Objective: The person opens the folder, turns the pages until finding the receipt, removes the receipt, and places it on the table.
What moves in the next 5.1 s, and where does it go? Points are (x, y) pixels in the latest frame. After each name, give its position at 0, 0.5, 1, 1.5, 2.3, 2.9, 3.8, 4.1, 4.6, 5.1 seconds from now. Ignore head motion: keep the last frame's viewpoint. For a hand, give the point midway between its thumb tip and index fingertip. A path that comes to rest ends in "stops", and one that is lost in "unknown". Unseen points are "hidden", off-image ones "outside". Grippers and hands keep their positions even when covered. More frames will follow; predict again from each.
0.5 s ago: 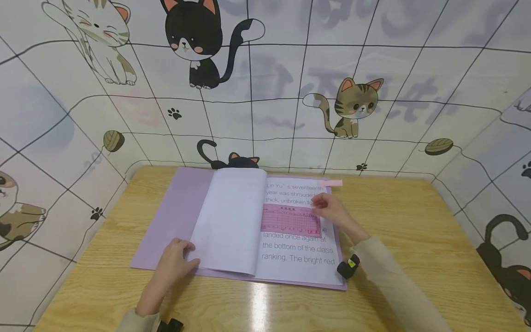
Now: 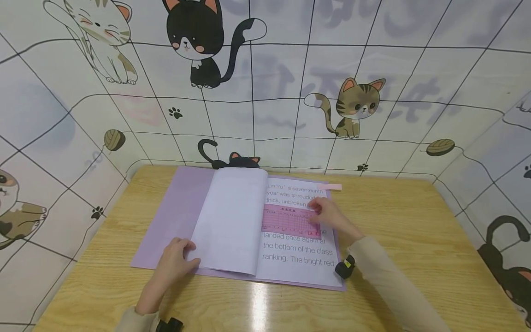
pink paper receipt: (291, 221) (291, 221) (293, 220) (308, 211) (340, 210) (367, 214) (379, 229) stops
right hand: (312, 213) (312, 215) (314, 210) (331, 205) (362, 206) (391, 211) (401, 222) (399, 224) stops

